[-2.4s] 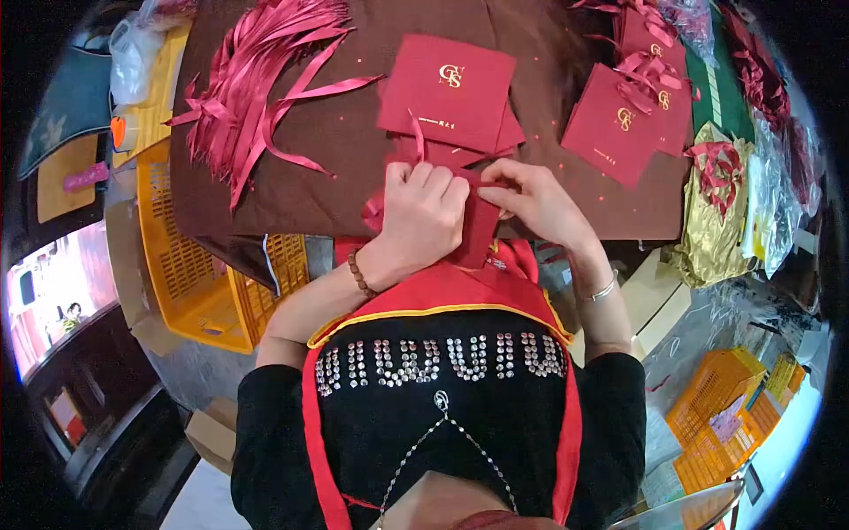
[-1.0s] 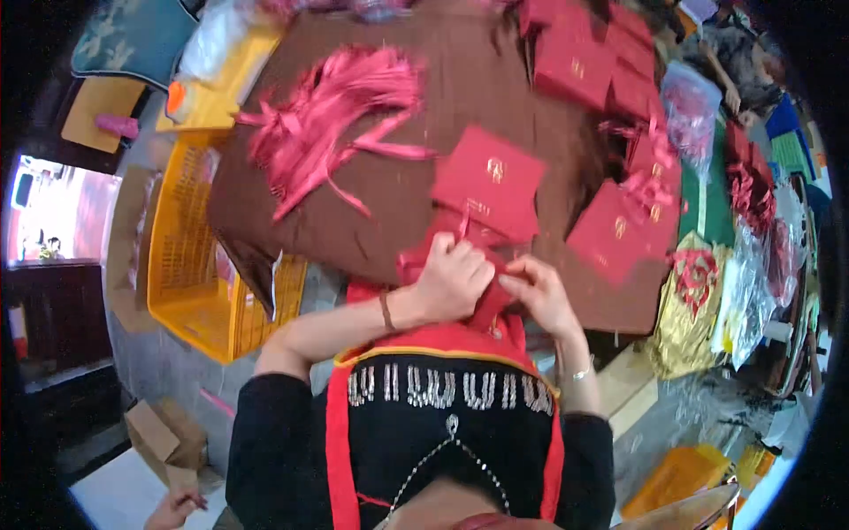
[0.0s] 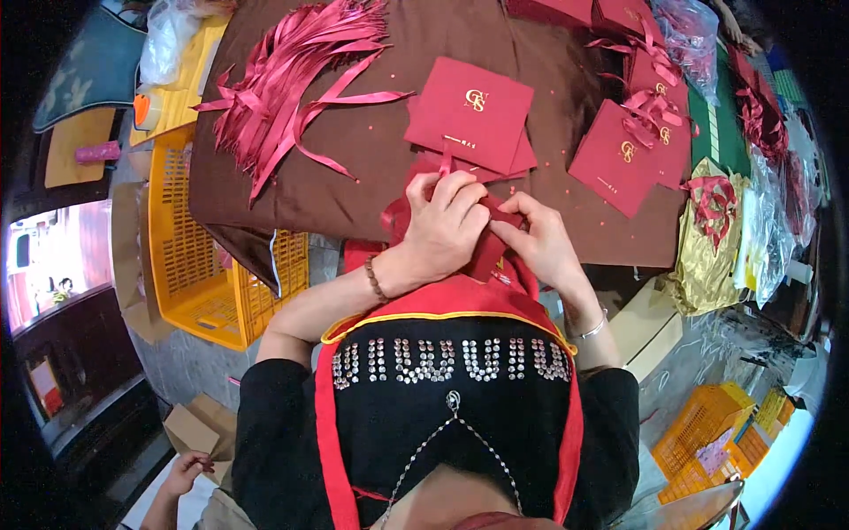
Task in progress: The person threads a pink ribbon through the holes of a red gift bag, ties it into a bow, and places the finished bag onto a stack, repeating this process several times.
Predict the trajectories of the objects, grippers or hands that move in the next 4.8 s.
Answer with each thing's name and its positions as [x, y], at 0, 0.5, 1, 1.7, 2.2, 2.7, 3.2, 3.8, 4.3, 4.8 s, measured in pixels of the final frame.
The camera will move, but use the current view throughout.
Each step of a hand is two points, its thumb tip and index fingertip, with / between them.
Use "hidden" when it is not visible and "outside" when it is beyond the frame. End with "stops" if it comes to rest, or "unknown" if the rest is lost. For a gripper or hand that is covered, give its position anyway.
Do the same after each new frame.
red gift bag with gold logo: [486, 249] [424, 233] [430, 238] [428, 242] [459, 250] [465, 239] [465, 237] [466, 241] [445, 257] [408, 254]
pink satin ribbon: [393, 220] [414, 257] [422, 255] [394, 237] [430, 164] [438, 170] [427, 183] [389, 224] [396, 242] [403, 260]
left hand: [479, 222]/[481, 212] [460, 197]/[456, 198] [468, 202]/[460, 206] [465, 200]/[464, 205] [462, 226]/[464, 198] [459, 212]/[455, 206] [464, 212]/[463, 203] [462, 225]/[462, 220] [446, 219]/[434, 213] [439, 223]/[434, 220]
right hand: [497, 226]/[501, 215] [474, 219]/[476, 206] [478, 222]/[482, 206] [453, 222]/[479, 205] [474, 213]/[486, 197] [494, 210]/[492, 192] [491, 210]/[492, 203] [484, 218]/[486, 205] [463, 240]/[464, 220] [448, 238]/[449, 224]

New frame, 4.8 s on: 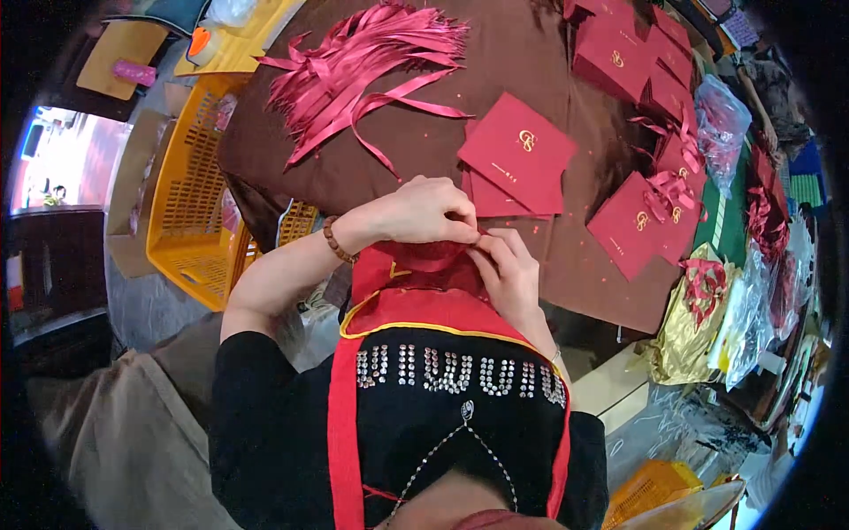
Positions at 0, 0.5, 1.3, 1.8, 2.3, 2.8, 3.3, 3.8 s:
red gift bag with gold logo: [431, 258] [421, 257] [437, 243] [460, 223] [524, 226] [492, 219] [499, 244] [503, 238]
pink satin ribbon: [424, 262] [419, 272] [417, 260] [503, 194] hidden hidden hidden hidden
left hand: [470, 237]/[463, 234] [462, 240]/[453, 236] [485, 181]/[479, 190] [478, 94]/[486, 71] [491, 180]/[504, 182] [466, 183]/[464, 167] [475, 215]/[472, 199] [479, 197]/[479, 188]
right hand: [472, 253]/[477, 241] [465, 256]/[471, 246] [465, 255]/[476, 231] [504, 235]/[531, 203] [550, 197]/[555, 186] [561, 211]/[566, 207] [536, 233]/[547, 216] [536, 226]/[552, 216]

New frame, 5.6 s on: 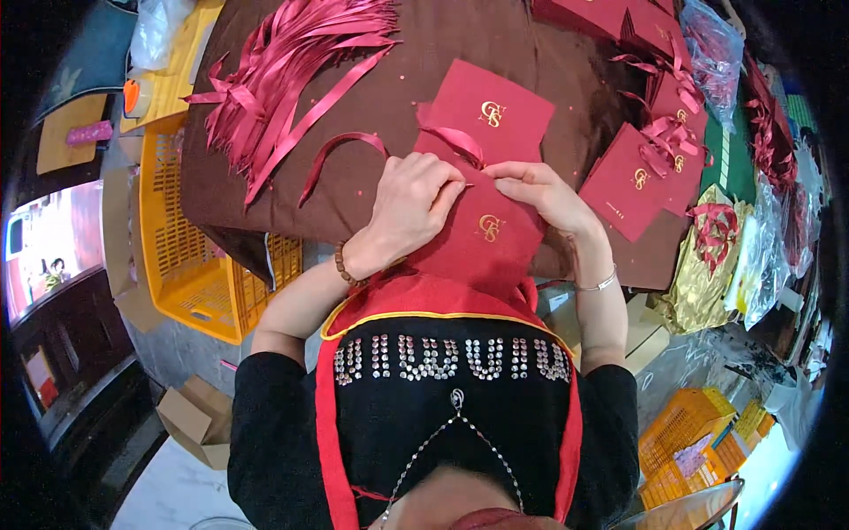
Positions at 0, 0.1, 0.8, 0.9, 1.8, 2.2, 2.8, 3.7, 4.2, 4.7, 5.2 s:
red gift bag with gold logo: [478, 236] [477, 237] [485, 241] [485, 242] [455, 241] [472, 252] [471, 239] [483, 252] [490, 258] [502, 265] [475, 256]
pink satin ribbon: [348, 138] [347, 139] [386, 149] [386, 149] [412, 241] [362, 179] [421, 207] [409, 206] [412, 213] [422, 210] [478, 172]
left hand: [459, 186]/[454, 184] [465, 187]/[457, 187] [469, 203]/[470, 196] [466, 203]/[469, 194] [472, 149]/[464, 150] [462, 199]/[459, 188] [362, 141]/[337, 134] [493, 222]/[496, 211] [499, 221]/[500, 217] [506, 238]/[505, 229] [490, 227]/[485, 206]
right hand: [499, 185]/[481, 177] [498, 186]/[480, 177] [492, 197]/[475, 188] [493, 196]/[476, 188] [468, 230]/[469, 207] [484, 219]/[489, 196] [526, 226]/[527, 218] [528, 210]/[517, 212] [524, 218]/[518, 217] [525, 224]/[517, 221] [504, 236]/[502, 216]

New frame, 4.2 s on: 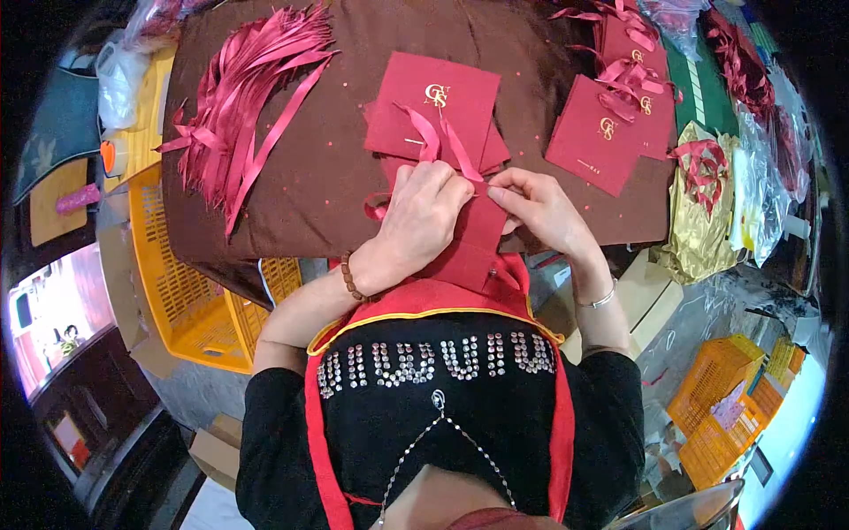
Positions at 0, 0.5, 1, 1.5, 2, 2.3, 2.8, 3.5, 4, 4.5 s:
red gift bag with gold logo: [464, 238] [478, 243] [447, 239] [433, 241] [426, 242] [436, 236] [423, 234] [421, 215] [400, 152] [593, 142]
pink satin ribbon: [377, 209] [385, 204] [438, 156] [376, 216] [377, 211] [419, 209] [424, 248] [458, 181] [463, 112] [611, 102]
left hand: [465, 199]/[465, 194] [475, 214]/[472, 205] [457, 206]/[447, 186] [434, 179]/[435, 182] [437, 183]/[431, 193] [451, 171]/[448, 179] [420, 118]/[414, 124] [347, 34]/[360, 23] [410, 195]/[458, 173] [451, 156]/[455, 119]
right hand: [491, 191]/[486, 192] [492, 196]/[486, 196] [473, 213]/[468, 194] [440, 209]/[450, 187] [440, 207]/[444, 188] [460, 202]/[465, 183] [460, 214]/[460, 196] [475, 204]/[486, 184] [486, 151]/[493, 118] [614, 162]/[625, 148]

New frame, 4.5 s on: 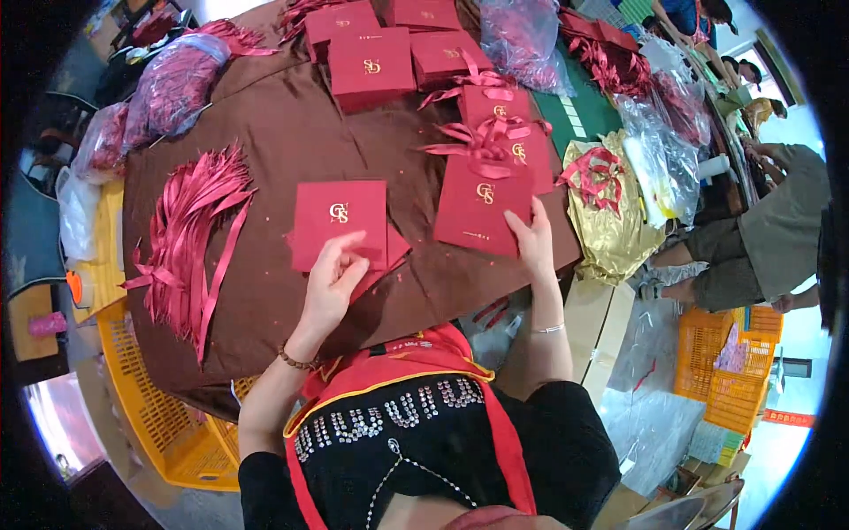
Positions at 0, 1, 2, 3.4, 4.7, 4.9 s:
red gift bag with gold logo: [483, 204] [509, 139] [505, 106] [513, 124] hidden hidden
pink satin ribbon: [488, 162] [514, 104] [513, 75] [503, 94] hidden hidden
stack of red gift bags with ribbon handles: [515, 148] [502, 168] [500, 138] [525, 165] [506, 124] [506, 124]
pink satin ribbon: [233, 245] [233, 245] [233, 245] [233, 245] [231, 328] [238, 324]
left hand: [362, 262]/[357, 229] [311, 293]/[313, 278] [324, 295]/[327, 281] [498, 128]/[465, 124] [280, 295]/[258, 285] [281, 262]/[253, 245]
right hand: [505, 213]/[514, 196] [530, 144]/[539, 131] [525, 110]/[540, 98] [524, 112]/[526, 110] [378, 169]/[371, 145] [385, 161]/[379, 144]

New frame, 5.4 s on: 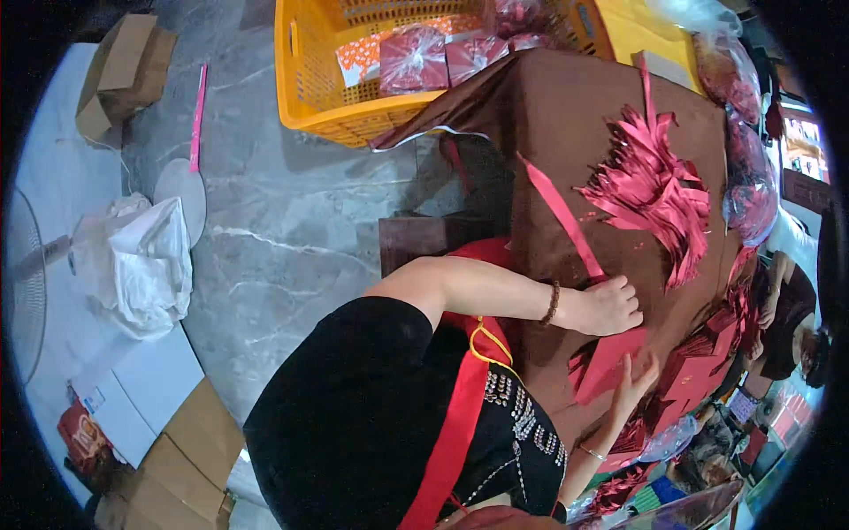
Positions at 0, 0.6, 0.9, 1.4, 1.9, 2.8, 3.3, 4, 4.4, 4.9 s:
pink satin ribbon: [455, 162] [455, 162] hidden hidden hidden outside outside [623, 270] [611, 264] [594, 283]
red gift bag with gold logo: [610, 363] [610, 363] [610, 363] [610, 363] [610, 363] [610, 363] [610, 363] [606, 366] [599, 368] [581, 388]
left hand: [620, 323]/[621, 315] [459, 202]/[465, 199] [503, 213]/[505, 212] [488, 267]/[487, 268] [460, 230]/[452, 228] outside outside [624, 341]/[626, 340] [610, 326]/[612, 322] [580, 349]/[586, 345]
right hand: [629, 356]/[649, 350] [559, 266]/[607, 227] [543, 283]/[571, 250] [526, 319]/[554, 277] [544, 280]/[578, 239] [657, 351]/[679, 330] [606, 367]/[622, 350] [600, 367]/[616, 357] [593, 374]/[609, 368] [589, 375]/[603, 372]

